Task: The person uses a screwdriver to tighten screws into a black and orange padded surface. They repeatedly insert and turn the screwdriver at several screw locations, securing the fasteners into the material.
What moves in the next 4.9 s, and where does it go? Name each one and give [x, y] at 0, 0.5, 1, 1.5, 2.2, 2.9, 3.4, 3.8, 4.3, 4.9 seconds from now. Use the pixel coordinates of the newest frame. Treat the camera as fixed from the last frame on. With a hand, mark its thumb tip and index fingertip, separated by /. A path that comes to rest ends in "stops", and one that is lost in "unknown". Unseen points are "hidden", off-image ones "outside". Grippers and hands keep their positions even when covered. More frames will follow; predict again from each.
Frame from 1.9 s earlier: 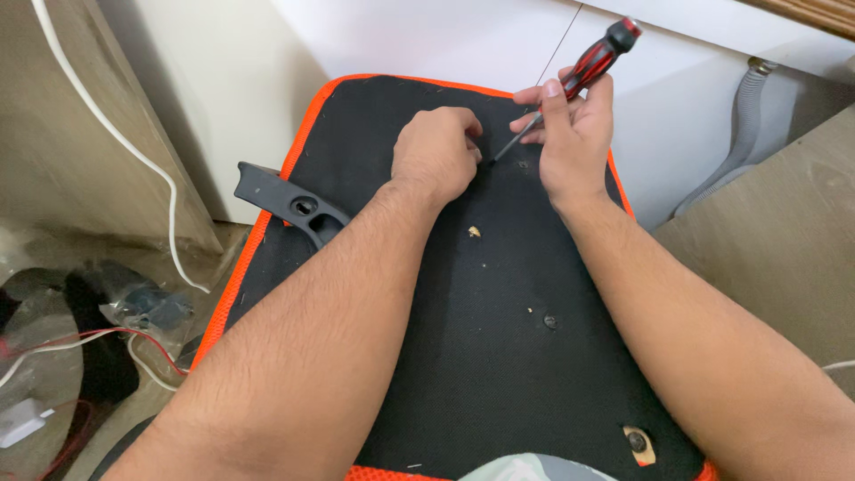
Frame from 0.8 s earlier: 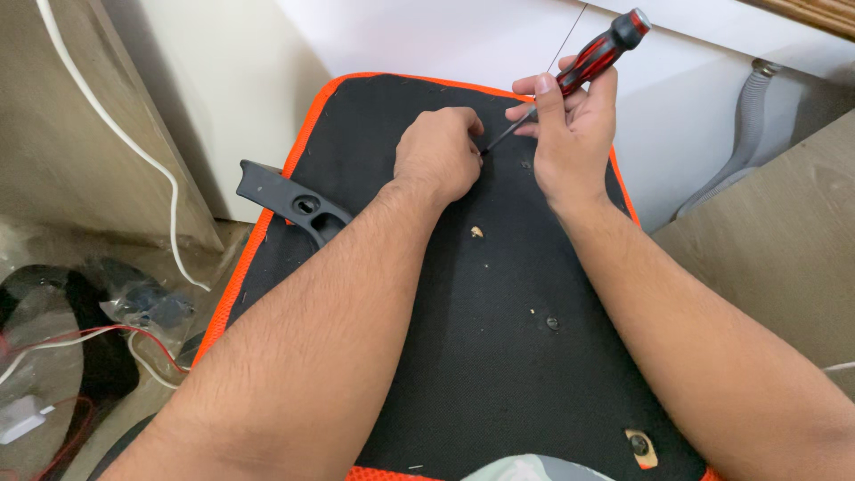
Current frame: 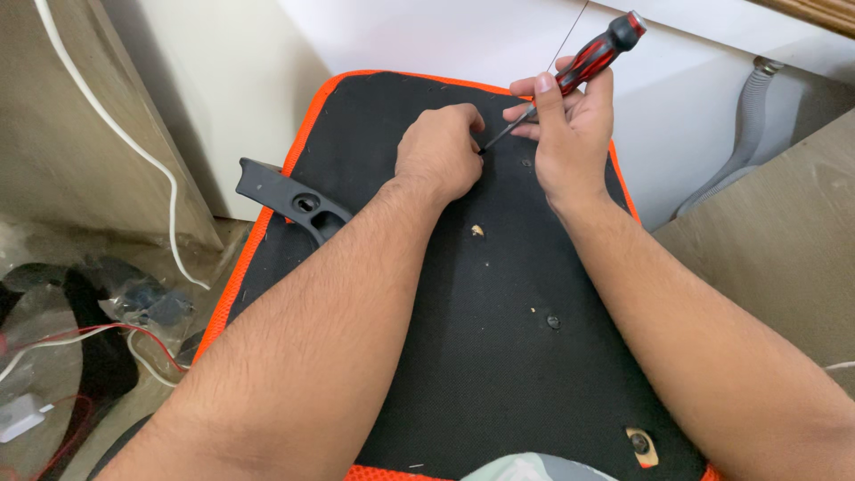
red and black screwdriver: [576, 73] [577, 75] [578, 75] [573, 73] [569, 71] [575, 75] [575, 69] [523, 95] [483, 137] [498, 109]
left hand: [473, 158]/[476, 134] [473, 161]/[477, 134] [475, 161]/[478, 139] [470, 157]/[481, 138] [476, 160]/[482, 139] [482, 163]/[481, 142] [472, 158]/[469, 131] [477, 152]/[465, 128] [468, 155]/[425, 66] [455, 153]/[433, 71]
right hand: [546, 78]/[559, 62] [549, 78]/[561, 63] [551, 77]/[562, 63] [549, 72]/[551, 57] [535, 77]/[540, 75] [541, 81]/[545, 66] [537, 81]/[529, 81] [517, 115]/[510, 124] [497, 151]/[494, 123] [509, 134]/[506, 99]

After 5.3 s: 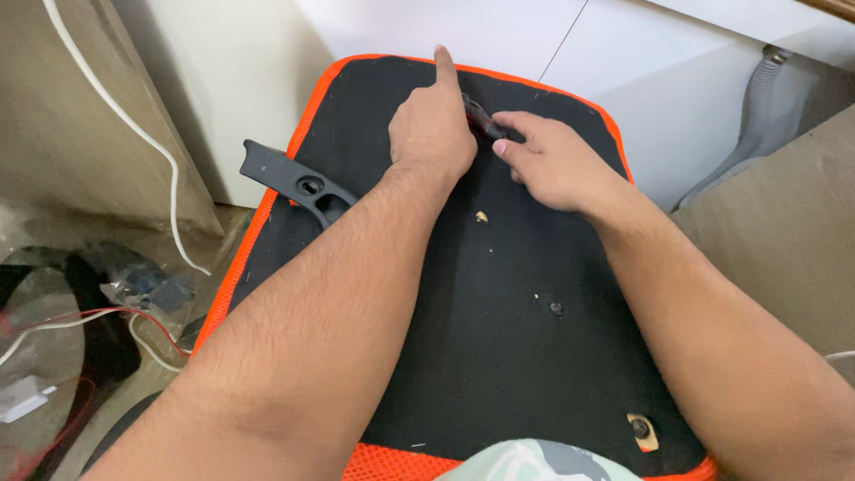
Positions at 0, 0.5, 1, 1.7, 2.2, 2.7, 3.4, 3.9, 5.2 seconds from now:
red and black screwdriver: [488, 126] [487, 133] [486, 131] [485, 132] [483, 130] [489, 114] [485, 133] [483, 132] [556, 54]
left hand: [453, 132]/[427, 46] [453, 130]/[428, 49] [457, 130]/[432, 61] [453, 130]/[433, 68] [461, 135]/[442, 95] [464, 139]/[444, 101] [470, 139]/[451, 99] [468, 136]/[454, 97] [472, 140]/[460, 115]
right hand: [496, 147]/[491, 123] [497, 154]/[485, 131] [502, 150]/[497, 106] [493, 157]/[486, 115] [496, 149]/[492, 102] [495, 143]/[492, 96] [485, 158]/[477, 112] [485, 161]/[481, 115] [540, 81]/[527, 81]

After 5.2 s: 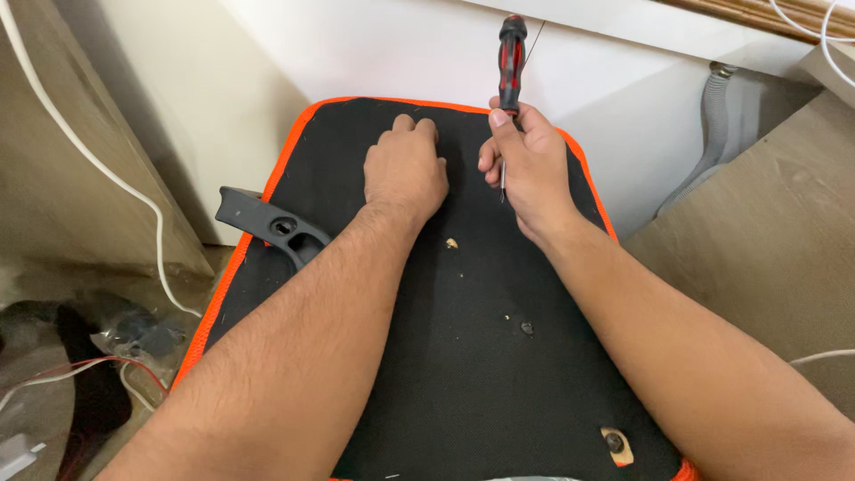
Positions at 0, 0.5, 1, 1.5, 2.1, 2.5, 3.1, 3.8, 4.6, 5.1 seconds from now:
red and black screwdriver: [509, 87] [540, 88] [540, 93] [559, 93] [537, 96] [539, 95] [536, 90] [514, 87] stops
left hand: [441, 168]/[429, 145] [440, 169]/[420, 160] [443, 167]/[435, 153] [441, 164]/[432, 131] [446, 169]/[437, 140] [446, 172]/[436, 142] [447, 171]/[439, 144] [453, 173]/[449, 154] [454, 175]/[445, 166] [455, 176]/[446, 173]
right hand: [496, 112]/[486, 111] [522, 101]/[514, 113] [540, 93]/[511, 118] [540, 88]/[529, 103] [509, 100]/[505, 107] [513, 97]/[507, 104] [505, 96]/[504, 103] [477, 106]/[478, 110] [481, 111]/[481, 102] [481, 109]/[483, 111]

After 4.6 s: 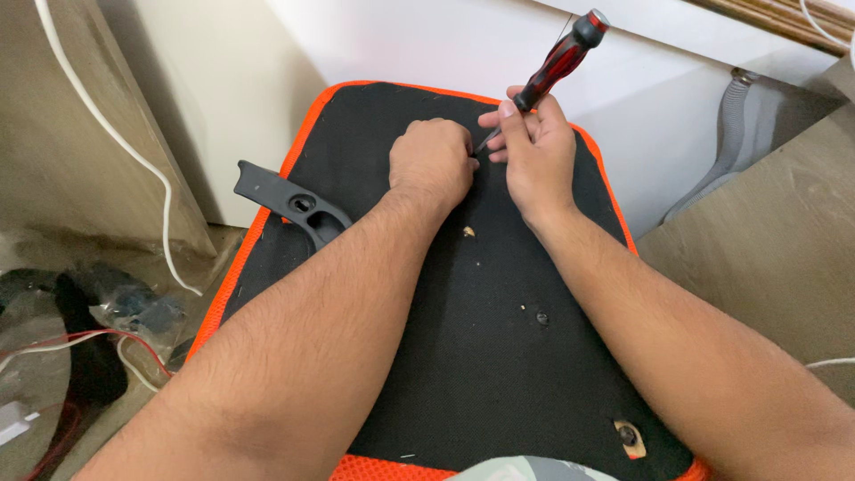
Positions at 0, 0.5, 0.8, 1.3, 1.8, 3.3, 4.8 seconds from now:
left hand: [473, 167]/[464, 157] [474, 167]/[465, 165] [471, 167]/[465, 165] [475, 156]/[471, 152] [479, 154]/[481, 150] [487, 147]/[484, 153] [470, 172]/[475, 141]
right hand: [507, 102]/[506, 93] [507, 100]/[508, 102] [510, 101]/[505, 99] [521, 100]/[510, 88] [516, 99]/[508, 102] [513, 98]/[509, 91] [506, 103]/[511, 110]

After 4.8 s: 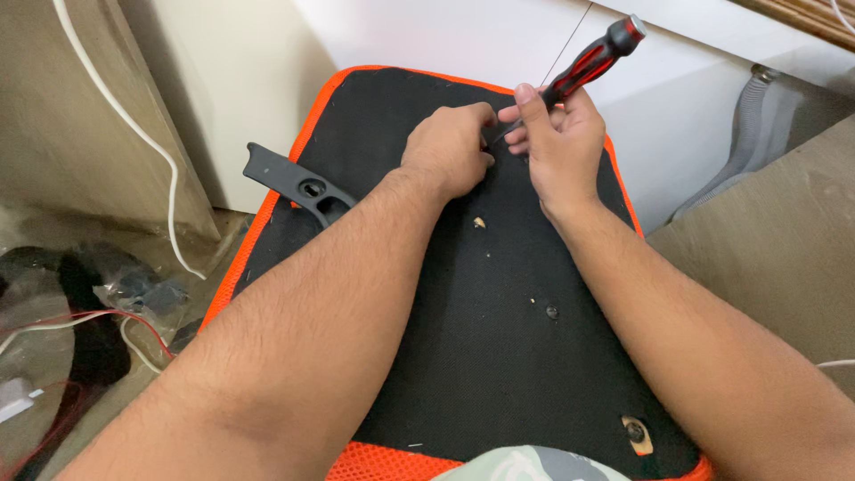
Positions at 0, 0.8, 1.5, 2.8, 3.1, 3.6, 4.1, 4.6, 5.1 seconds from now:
red and black screwdriver: [570, 79] [578, 85] [580, 72] [558, 66] [560, 67] [564, 66] [556, 66] [566, 71] [576, 66]
left hand: [484, 160]/[490, 128] [480, 154]/[480, 145] [500, 166]/[493, 157] [505, 156]/[495, 151] [504, 158]/[496, 151] [506, 160]/[498, 153] [516, 131]/[524, 134] [488, 169]/[492, 157] [491, 168]/[491, 165]
right hand: [526, 89]/[529, 96] [529, 104]/[534, 90] [534, 92]/[539, 82] [516, 102]/[512, 114] [528, 90]/[521, 95] [539, 86]/[533, 87] [530, 90]/[524, 93] [538, 90]/[533, 90] [555, 78]/[544, 79]

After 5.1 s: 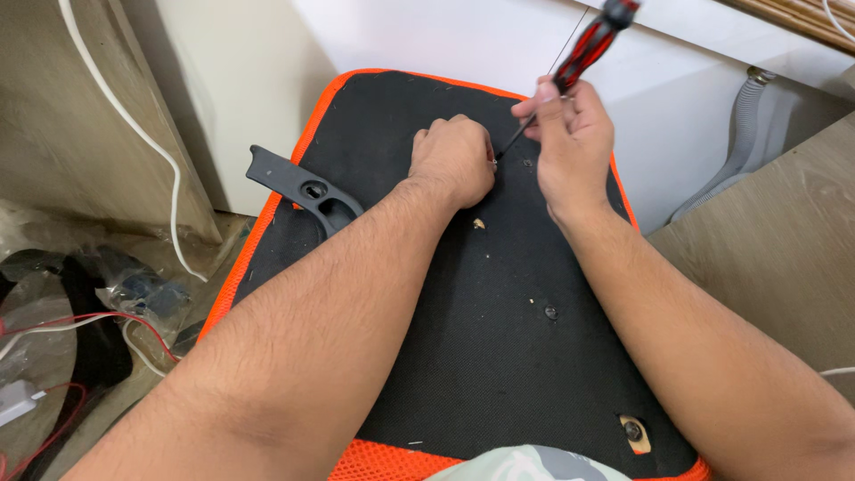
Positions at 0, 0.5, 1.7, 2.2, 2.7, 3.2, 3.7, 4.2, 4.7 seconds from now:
red and black screwdriver: [572, 69] [513, 145] [508, 159] [507, 149] [528, 124] [506, 157] [513, 150] [526, 128] [500, 148]
left hand: [488, 170]/[489, 167] [489, 167]/[484, 167] [486, 161]/[480, 165] [487, 165]/[480, 164] [487, 165]/[483, 164] [488, 163]/[474, 168] [486, 165]/[482, 168] [479, 160]/[480, 160] [454, 150]/[452, 156]
right hand: [552, 81]/[540, 82] [520, 153]/[519, 175] [511, 170]/[515, 126] [514, 171]/[518, 128] [528, 156]/[534, 113] [507, 175]/[503, 144] [515, 170]/[515, 140] [529, 146]/[526, 128] [513, 163]/[505, 157]

